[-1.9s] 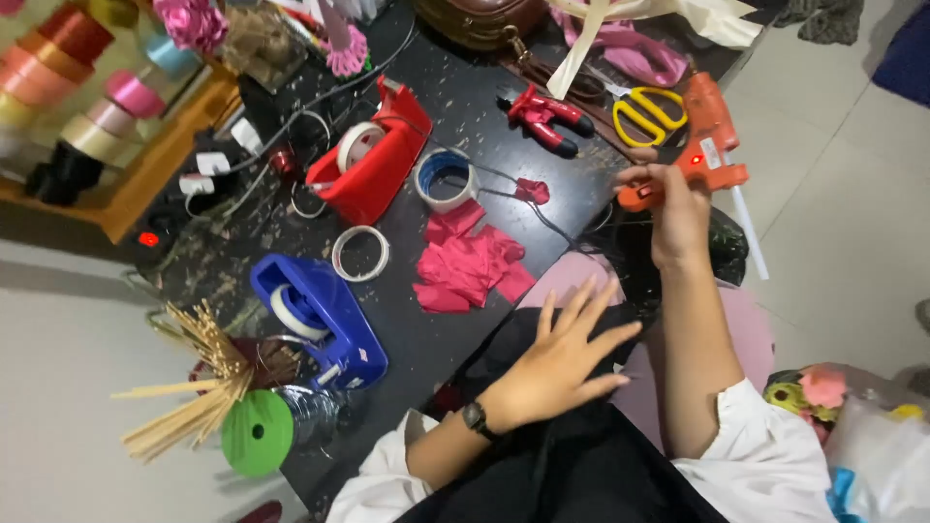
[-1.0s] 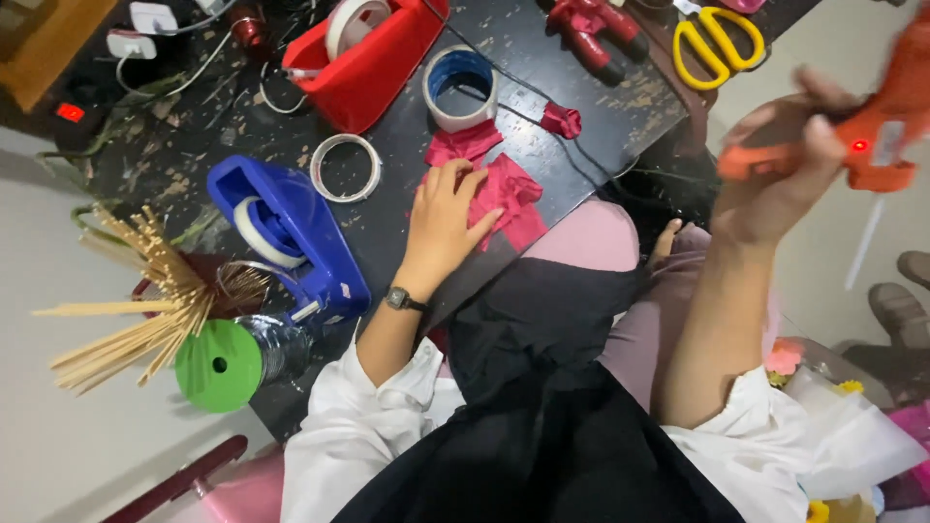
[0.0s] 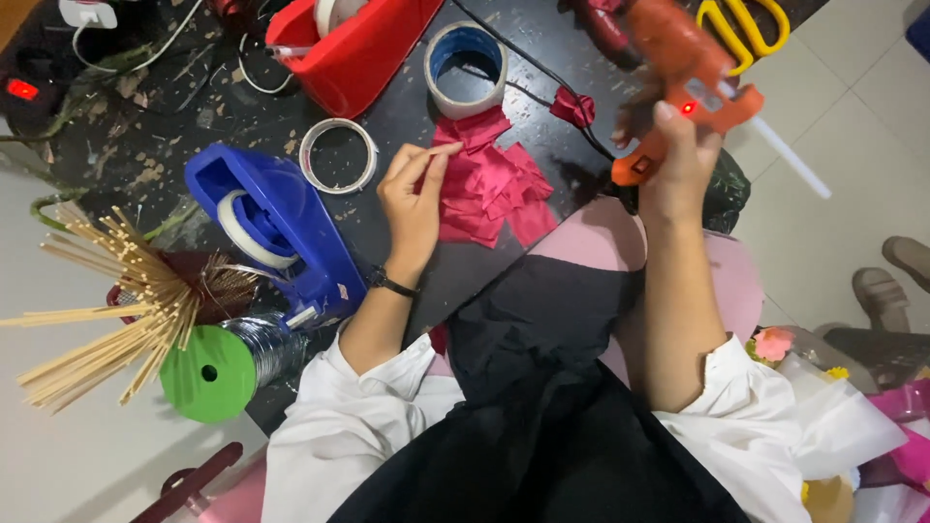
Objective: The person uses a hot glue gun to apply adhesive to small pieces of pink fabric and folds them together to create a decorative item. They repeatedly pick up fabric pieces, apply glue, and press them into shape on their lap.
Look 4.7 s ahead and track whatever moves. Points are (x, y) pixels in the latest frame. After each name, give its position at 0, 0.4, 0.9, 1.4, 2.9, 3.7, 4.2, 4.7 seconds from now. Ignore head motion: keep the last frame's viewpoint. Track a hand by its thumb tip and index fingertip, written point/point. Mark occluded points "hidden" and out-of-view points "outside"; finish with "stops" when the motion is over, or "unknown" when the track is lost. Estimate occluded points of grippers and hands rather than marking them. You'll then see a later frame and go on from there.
orange hot glue gun: (689, 80) (663, 101) (649, 116) (610, 123) (674, 102) (620, 120) (613, 122) (636, 108)
small pink satin fabric piece: (443, 160) (547, 123) (529, 88) (529, 89) (585, 135) (567, 128) (558, 129) (560, 134)
left hand: (443, 152)/(460, 144) (536, 130)/(526, 101) (516, 90)/(513, 75) (515, 95)/(514, 77) (570, 127)/(573, 112) (565, 124)/(570, 112) (577, 130)/(569, 111) (576, 133)/(568, 101)
right hand: (662, 95)/(670, 87) (610, 113)/(614, 117) (612, 132)/(641, 119) (590, 139)/(598, 145) (605, 101)/(647, 107) (590, 127)/(604, 125) (590, 136)/(607, 123) (570, 119)/(597, 116)

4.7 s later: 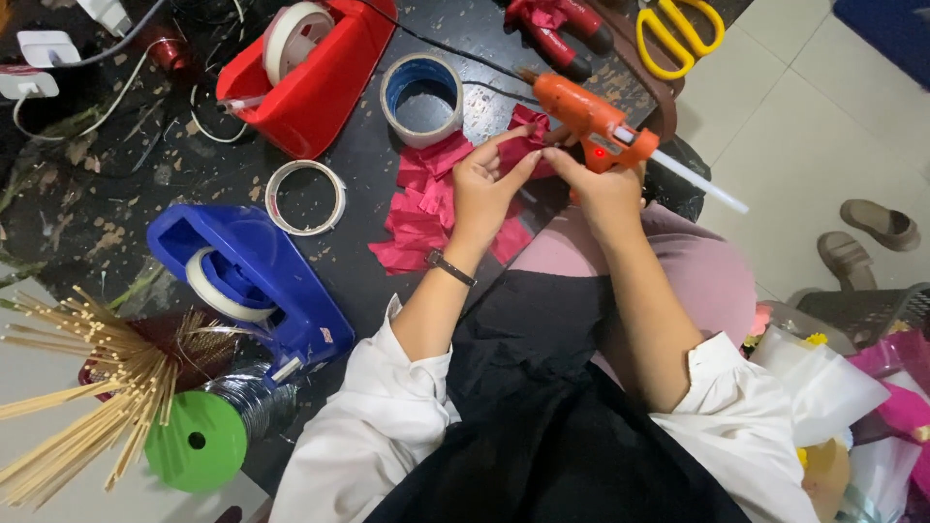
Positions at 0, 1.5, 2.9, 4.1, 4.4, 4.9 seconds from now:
orange hot glue gun: (593, 123) (584, 155) (627, 140) (583, 150) (575, 155) (611, 123)
small pink satin fabric piece: (523, 155) (500, 127) (518, 136) (540, 171) stops
left hand: (539, 154)/(527, 124) (483, 125)/(473, 121) (497, 126)/(488, 118) (532, 153)/(524, 129) (523, 152)/(519, 133) (547, 156)/(536, 124)
right hand: (531, 140)/(557, 135) (566, 170)/(575, 160) (598, 155)/(618, 148) (564, 155)/(574, 158) (562, 159)/(568, 162) (573, 154)/(598, 147)

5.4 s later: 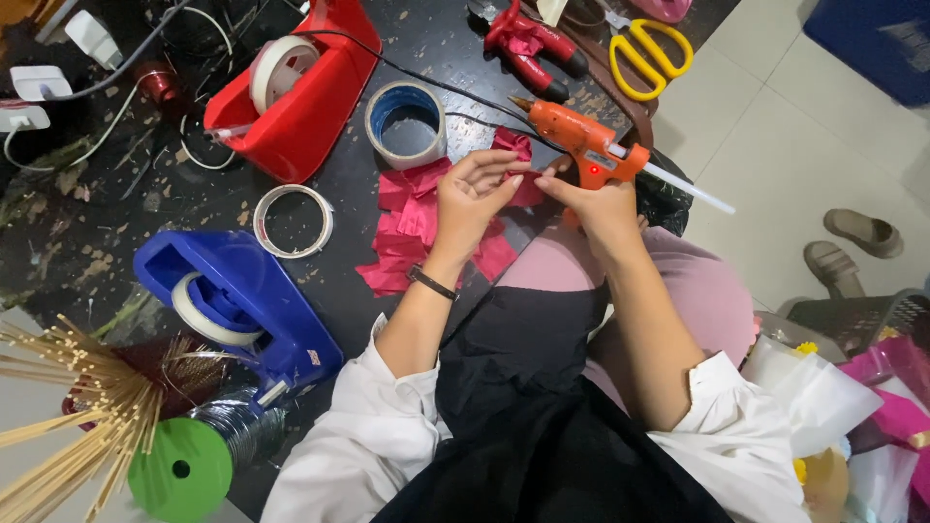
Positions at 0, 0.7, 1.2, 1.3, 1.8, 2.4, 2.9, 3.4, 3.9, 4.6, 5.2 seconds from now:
orange hot glue gun: (587, 142) (590, 141) (588, 139) (585, 140) (586, 143) (599, 141) (598, 142) (571, 179) (567, 177) (570, 175) (599, 152)
small pink satin fabric piece: (525, 187) (525, 188) (528, 187) (531, 187) (526, 177) (539, 175) (487, 143) (466, 139) (465, 139) (467, 137) (513, 160)
left hand: (526, 177)/(515, 150) (520, 176)/(509, 147) (523, 177)/(508, 147) (525, 180)/(513, 149) (520, 174)/(511, 153) (532, 186)/(522, 167) (485, 155)/(480, 160) (463, 149)/(462, 154) (462, 150)/(460, 152) (464, 150)/(461, 150) (507, 168)/(502, 165)
right hand: (530, 179)/(551, 166) (534, 175)/(556, 165) (536, 175)/(558, 164) (534, 179)/(559, 166) (533, 178)/(556, 162) (543, 173)/(565, 162) (572, 155)/(571, 150) (544, 196)/(555, 179) (546, 195)/(554, 191) (555, 194)/(563, 194) (540, 176)/(559, 173)

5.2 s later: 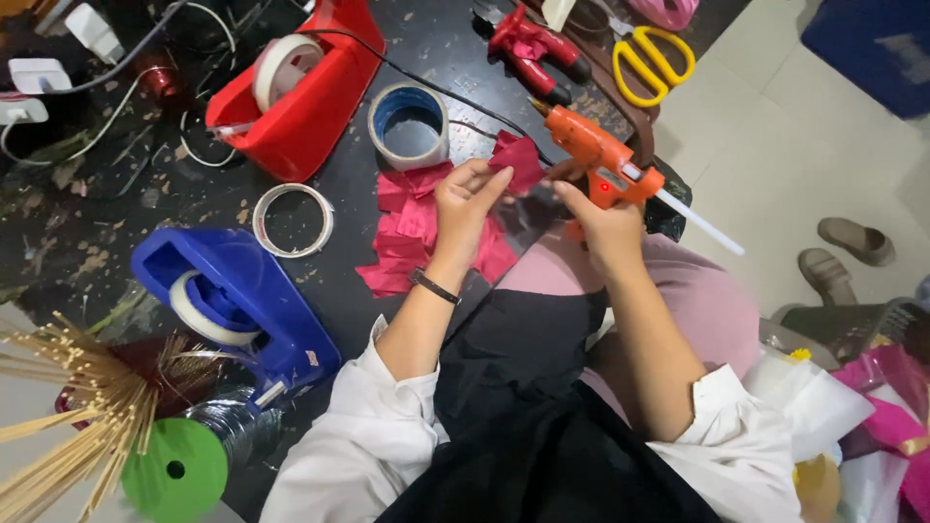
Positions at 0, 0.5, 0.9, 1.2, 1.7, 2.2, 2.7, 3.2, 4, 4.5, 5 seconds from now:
orange hot glue gun: (602, 157) (600, 152) (593, 158) (584, 158) (571, 162) (588, 151) (602, 143) (640, 139) (580, 185) (569, 182) (573, 178)
small pink satin fabric piece: (516, 163) (524, 167) (526, 165) (530, 162) (519, 164) (526, 169) (526, 167) (509, 153) (484, 139) stops
left hand: (509, 171)/(504, 167) (519, 174)/(512, 170) (523, 176)/(516, 174) (527, 181)/(520, 173) (527, 181)/(513, 161) (536, 189)/(520, 159) (531, 184)/(515, 149) (508, 172)/(493, 146) (475, 155)/(456, 140) stops
right hand: (543, 179)/(562, 177) (541, 179)/(565, 177) (538, 180)/(562, 176) (537, 182)/(558, 177) (534, 182)/(552, 167) (535, 181)/(559, 173) (541, 160)/(565, 156) (582, 153)/(607, 152) (557, 201)/(573, 195) (553, 193)/(567, 194) (558, 193)/(569, 187)

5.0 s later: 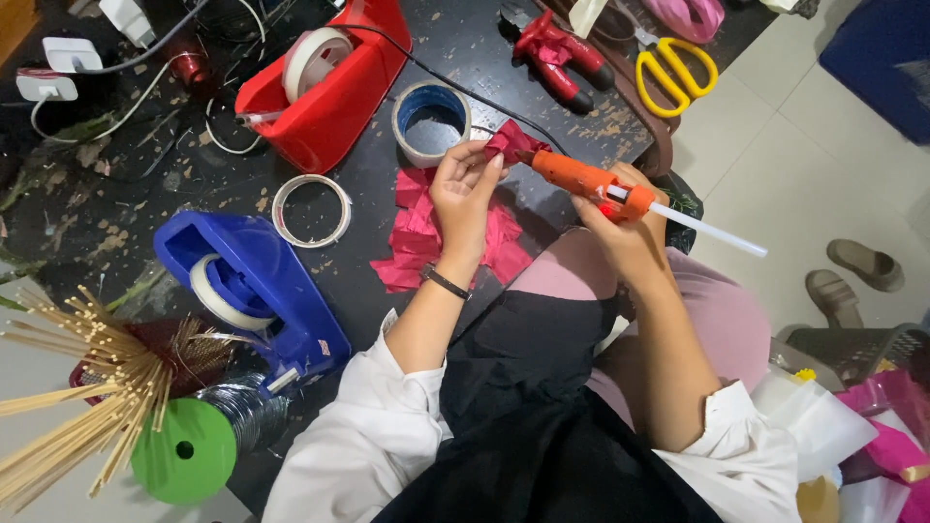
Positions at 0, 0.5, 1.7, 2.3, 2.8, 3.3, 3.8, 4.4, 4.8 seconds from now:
orange hot glue gun: (591, 183) (595, 179) (625, 183) (614, 181) (635, 155) (628, 156) (612, 160) (619, 150) (607, 154)
small pink satin fabric piece: (507, 142) (507, 143) (548, 174) (550, 177) (555, 176) (554, 172) (542, 169) stops
left hand: (501, 155)/(485, 140) (500, 155)/(485, 137) (540, 182)/(529, 149) (541, 184)/(532, 153) (542, 184)/(524, 164) (545, 184)/(524, 149) (547, 180)/(516, 149) (543, 173)/(514, 140) (542, 178)/(507, 134)
right hand: (576, 198)/(588, 192) (582, 197)/(596, 181) (573, 186)/(599, 180) (571, 189)/(597, 180) (575, 176)/(597, 175) (574, 173)/(592, 171) (556, 177)/(574, 175) (561, 173)/(583, 169) (552, 176)/(574, 172)

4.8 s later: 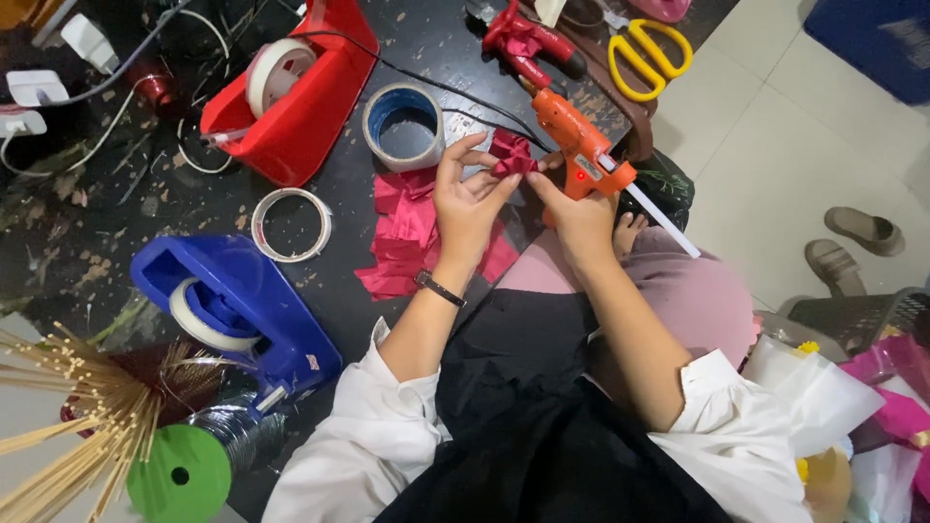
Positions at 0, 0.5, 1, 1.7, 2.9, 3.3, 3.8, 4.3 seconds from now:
orange hot glue gun: (581, 145) (589, 144) (586, 148) (599, 173) (591, 177) (621, 160) (597, 142) (602, 127)
small pink satin fabric piece: (514, 163) (516, 160) (510, 159) (476, 150) (480, 154) (484, 154) (517, 166) (513, 161)
left hand: (517, 175)/(478, 133) (518, 172)/(496, 143) (518, 176)/(499, 149) (488, 161)/(463, 138) (489, 165)/(468, 138) (494, 169)/(470, 145) (521, 181)/(501, 157) (510, 172)/(494, 150)
right hand: (528, 172)/(551, 166) (534, 167)/(554, 163) (524, 169)/(548, 163) (588, 185)/(591, 175) (574, 189)/(591, 171) (557, 173)/(585, 161) (533, 172)/(560, 165) (539, 156)/(570, 144)

